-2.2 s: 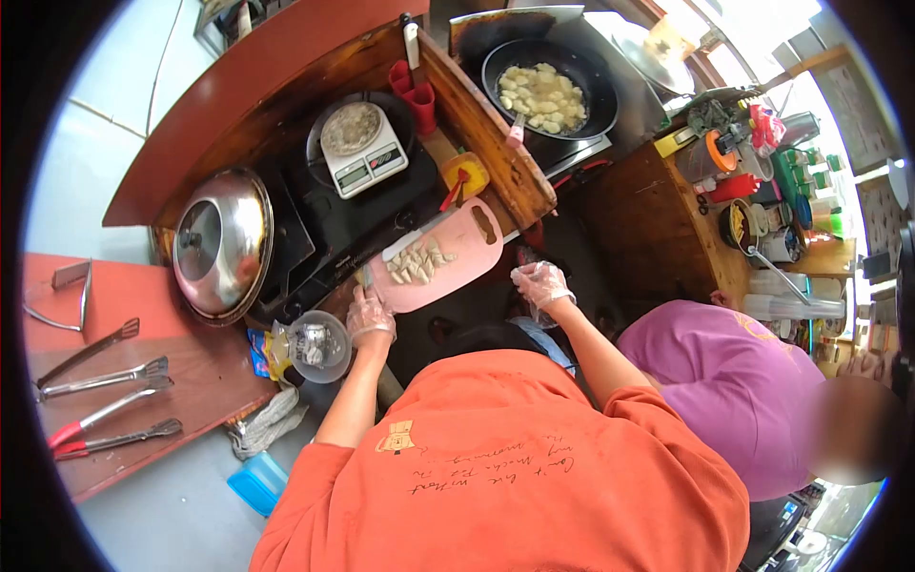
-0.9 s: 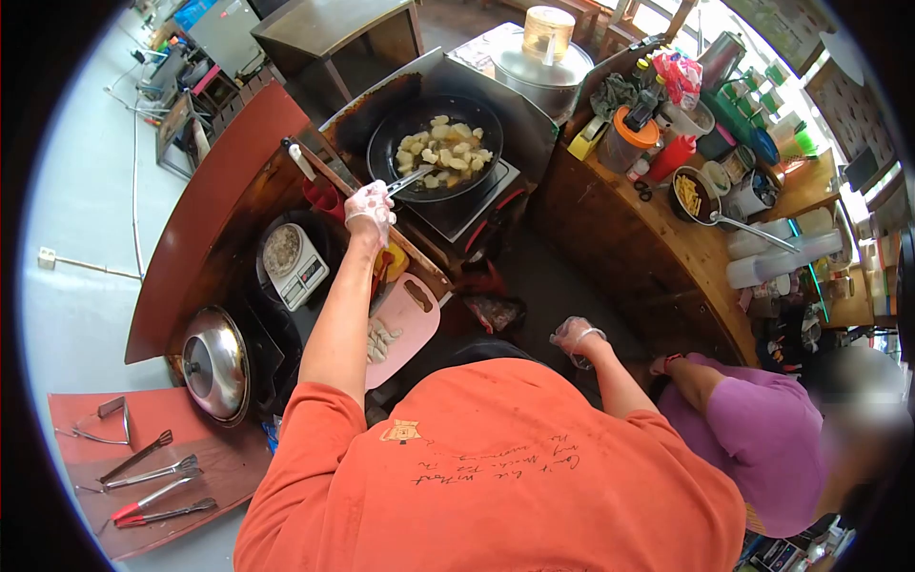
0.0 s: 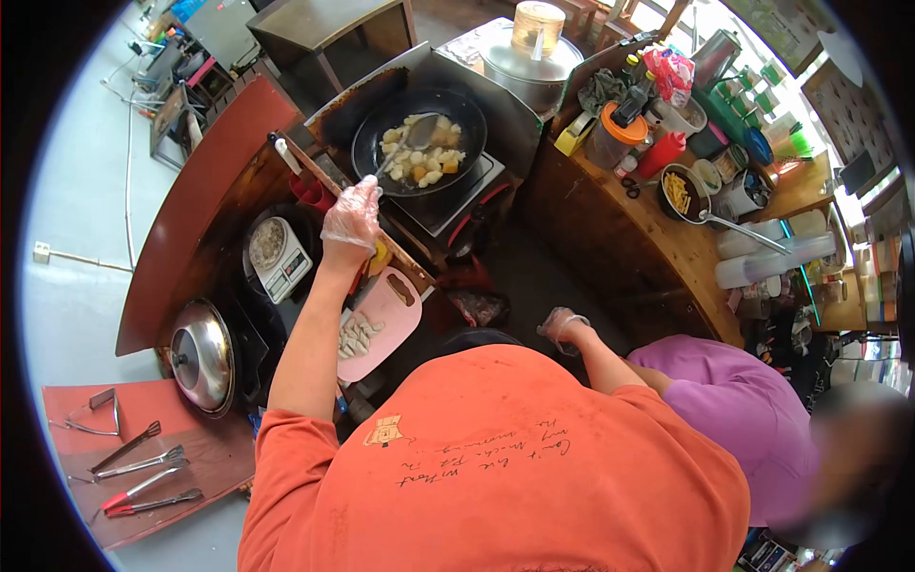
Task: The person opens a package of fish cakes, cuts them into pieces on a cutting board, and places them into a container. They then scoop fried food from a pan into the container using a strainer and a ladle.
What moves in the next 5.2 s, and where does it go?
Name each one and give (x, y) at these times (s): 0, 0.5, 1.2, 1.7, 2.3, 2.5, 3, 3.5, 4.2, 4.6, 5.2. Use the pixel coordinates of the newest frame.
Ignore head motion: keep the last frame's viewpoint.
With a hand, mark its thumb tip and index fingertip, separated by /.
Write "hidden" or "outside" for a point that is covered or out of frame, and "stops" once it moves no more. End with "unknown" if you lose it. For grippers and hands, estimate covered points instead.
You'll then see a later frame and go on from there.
metal ladle with pink handle: (393, 156) (363, 180) hidden hidden hidden hidden hidden hidden (368, 182) stops
translucent plastic container: hidden hidden (312, 558) (312, 558) (312, 559) (314, 559) outside (262, 529) (325, 383) (360, 366) (464, 347)
large round purple lid: hidden hidden outside outside outside outside outside outside (279, 431) (271, 407) (352, 345)
left hand: (374, 189)/(374, 180) (336, 185)/(331, 187) (320, 460)/(310, 454) outside outside outside outside outside (312, 447)/(290, 450) (301, 427)/(289, 420) (324, 325)/(354, 312)
right hand: (541, 324)/(552, 326) (515, 319)/(528, 315) (246, 433)/(265, 453) (307, 542)/(319, 540) (299, 543)/(310, 548) (300, 547)/(309, 553) (293, 565)/(302, 570) (233, 498)/(242, 519) (331, 360)/(324, 353) (368, 351)/(340, 356) (477, 346)/(435, 337)

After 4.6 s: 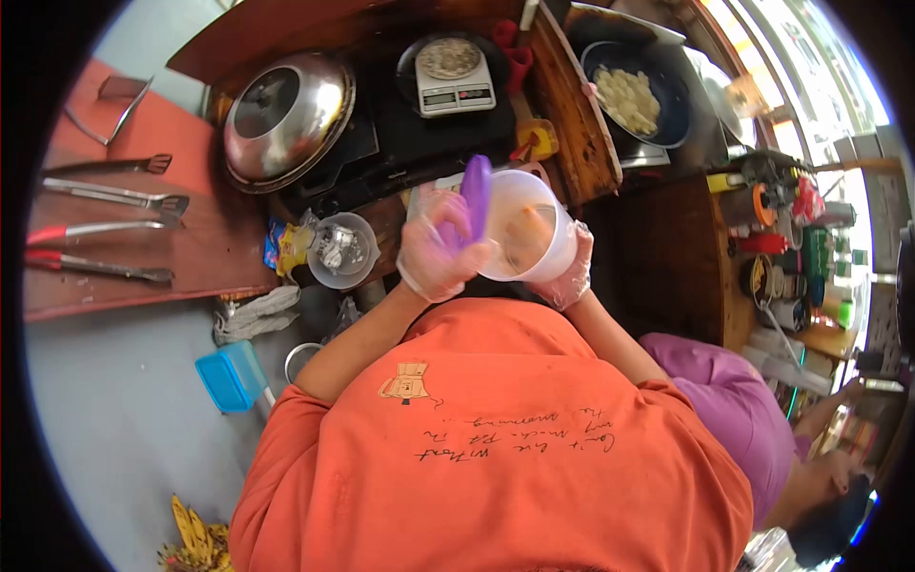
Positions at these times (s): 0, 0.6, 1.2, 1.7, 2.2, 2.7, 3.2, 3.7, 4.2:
translucent plastic container: (526, 229) (621, 275) (677, 286) (692, 220) (674, 217) (645, 215) (645, 204) (633, 209) (676, 226)
large round purple lid: (475, 200) (506, 205) (564, 183) stops
left hand: (498, 249)/(469, 232) (481, 168)/(512, 177) (462, 171)/(477, 185) (717, 209)/(709, 193) (679, 173)/(687, 180) (650, 173)/(657, 176) (661, 160)/(669, 163) (656, 163)/(664, 169) (714, 187)/(711, 190)
right hand: (585, 221)/(529, 205) (657, 280)/(615, 250) (713, 319)/(690, 275) (739, 243)/(718, 214) (751, 228)/(735, 221) (767, 243)/(756, 235) (777, 265)/(771, 253) (788, 304)/(788, 301) (792, 346)/(787, 340)

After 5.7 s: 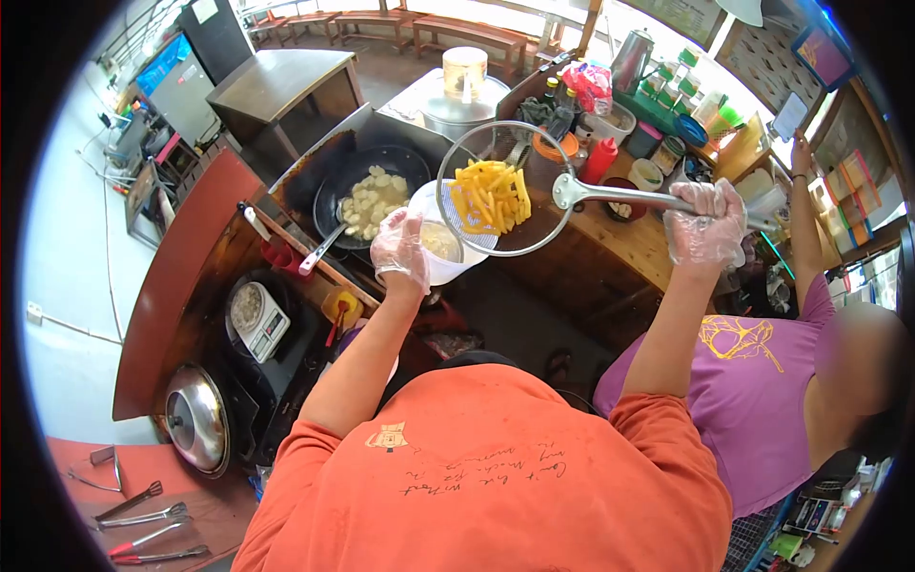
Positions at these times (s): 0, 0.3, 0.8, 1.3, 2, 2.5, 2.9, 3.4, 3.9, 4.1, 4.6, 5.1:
metal ladle with pink handle: (330, 239) (330, 239) (330, 239) (330, 239) (330, 239) (330, 239) (330, 239) (330, 239) (330, 239) (330, 239) (331, 239) (344, 216)
translucent plastic container: (448, 233) (424, 243) (411, 234) (417, 217) (491, 197) (621, 251) (660, 232) stops
long-handled mesh strainer: (569, 190) (512, 180) (392, 176) (368, 168) (572, 154) (723, 219) (728, 220) (558, 160) (355, 207) (340, 233) (365, 232) (420, 190)
bunch of french fries: (490, 196) (450, 205) (364, 229) (317, 250) (488, 200) (624, 248) (674, 225) (674, 225) hidden hidden hidden hidden
left hand: (416, 211)/(406, 206) (396, 221)/(388, 218) (381, 215)/(372, 213) (386, 200)/(380, 200) (457, 182)/(456, 177) (610, 227)/(606, 228) (636, 233)/(630, 231) (598, 210)/(613, 212) (402, 263)/(406, 267) (387, 281)/(394, 285) (314, 250)/(303, 256) (330, 220)/(330, 223)
right hand: (727, 177)/(724, 212) (680, 106)/(687, 154) (498, 55)/(520, 88) (448, 164)/(502, 186) (697, 246)/(689, 274) (802, 311)/(781, 331) (791, 297)/(771, 313) (657, 203)/(640, 222) (446, 305)/(428, 293) (392, 339)/(396, 348) (400, 338)/(410, 341) (463, 287)/(475, 294)

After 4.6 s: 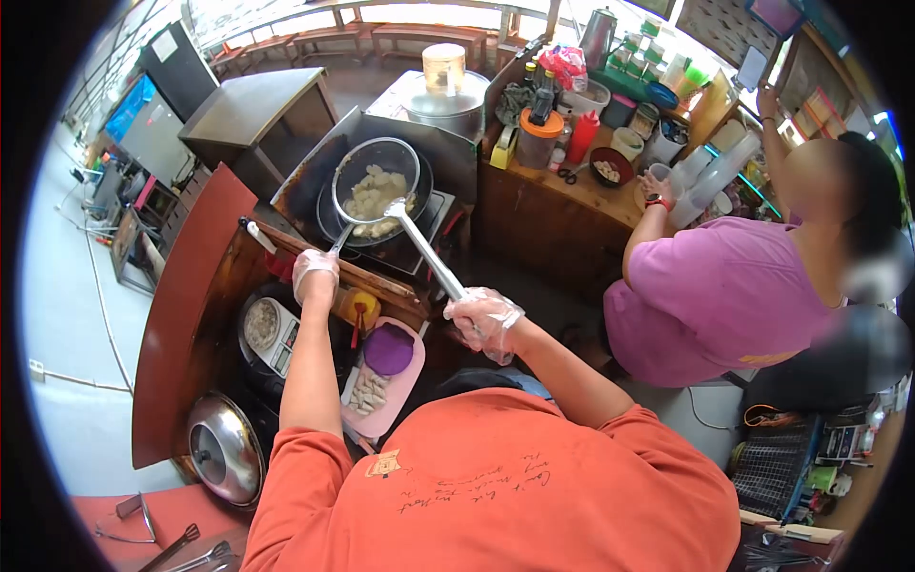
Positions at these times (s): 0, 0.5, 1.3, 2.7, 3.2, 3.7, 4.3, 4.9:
metal ladle with pink handle: (342, 240) (348, 218) (318, 217) (351, 229) (357, 225) (323, 228) (359, 233) (352, 231)
long-handled mesh strainer: (397, 210) (443, 167) (460, 169) (454, 167) (441, 167) (448, 169) (452, 167) (440, 172)
left hand: (334, 245)/(322, 254) (340, 220)/(341, 222) (320, 232)/(313, 236) (333, 232)/(339, 232) (361, 234)/(360, 241) (326, 245)/(323, 247) (342, 231)/(348, 231) (332, 238)/(336, 235)
right hand: (447, 307)/(457, 310) (498, 250)/(511, 256) (511, 251)/(517, 255) (511, 233)/(529, 241) (505, 226)/(525, 237) (512, 232)/(527, 236) (513, 229)/(531, 239) (496, 226)/(514, 234)

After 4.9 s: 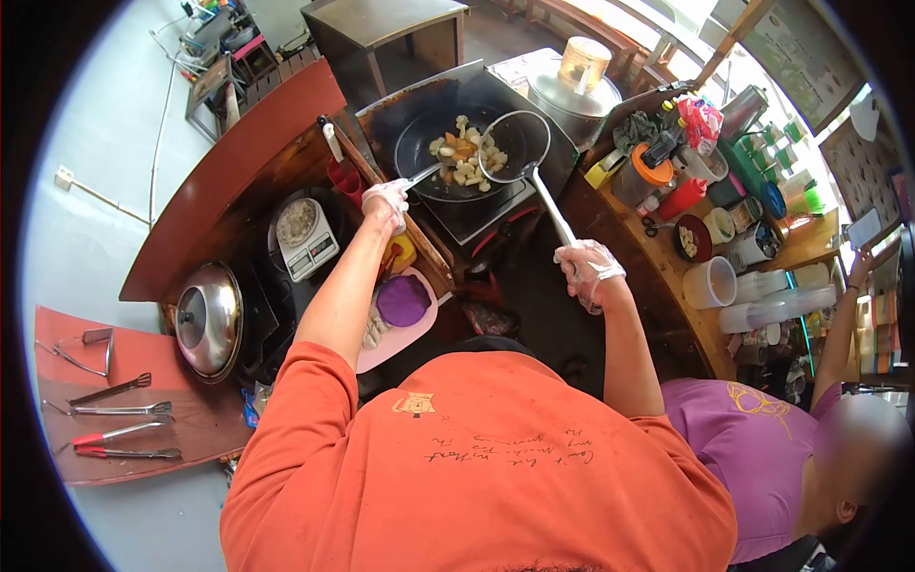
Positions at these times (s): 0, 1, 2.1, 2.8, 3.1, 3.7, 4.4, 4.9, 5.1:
metal ladle with pink handle: (423, 176) (431, 150) (421, 198) (428, 152) (407, 151) (418, 175) (400, 169) (427, 145) (412, 158)
long-handled mesh strainer: (530, 170) (502, 170) (527, 160) (501, 175) (501, 165) (510, 156) (512, 169) (499, 168) (510, 160)
golden fried food pieces: (459, 147) (478, 155) (505, 146) (480, 162) (483, 152) (494, 140) (495, 156) (483, 155) (494, 147)
left hand: (399, 178)/(404, 176) (410, 153)/(406, 156) (388, 189)/(390, 186) (403, 165)/(404, 170) (399, 165)/(397, 165) (399, 167)/(402, 178) (376, 166)/(378, 176) (415, 171)/(413, 165) (398, 169)/(396, 177)
right hand: (558, 251)/(571, 268) (523, 236)/(531, 244) (551, 225)/(556, 241) (529, 227)/(534, 236) (525, 217)/(528, 226) (544, 219)/(546, 230) (544, 227)/(547, 237) (528, 219)/(532, 226) (538, 212)/(537, 222)

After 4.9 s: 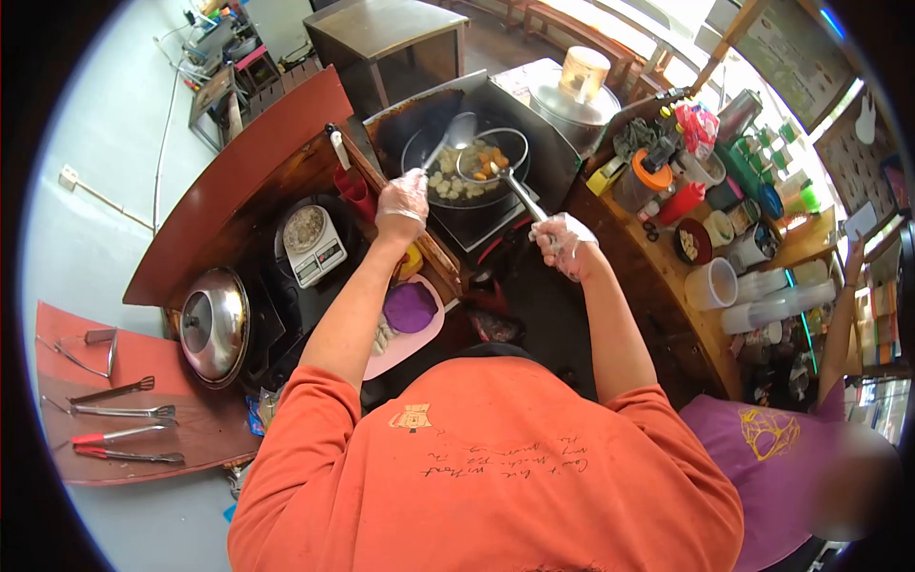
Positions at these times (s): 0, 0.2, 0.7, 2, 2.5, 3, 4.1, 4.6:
metal ladle with pink handle: (436, 152) (422, 164) (431, 172) (428, 179) (454, 179) (450, 180) (450, 155) (422, 155)
long-handled mesh strainer: (506, 173) (517, 165) (520, 143) (528, 143) (532, 140) (540, 146) (509, 181) (517, 182)
golden fried food pieces: (489, 162) (501, 155) (503, 132) (511, 131) (513, 128) (521, 132) (488, 169) (495, 169)
left hand: (424, 177)/(423, 171) (408, 174)/(406, 183) (425, 190)/(420, 187) (415, 178)/(415, 189) (434, 175)/(439, 176) (429, 177)/(429, 181) (430, 188)/(436, 173) (413, 180)/(413, 171)
right hand: (535, 222)/(538, 229) (544, 215)/(544, 225) (549, 201)/(555, 207) (558, 207)/(559, 214) (565, 204)/(566, 212) (576, 212)/(575, 224) (536, 239)/(541, 247) (538, 236)/(543, 245)

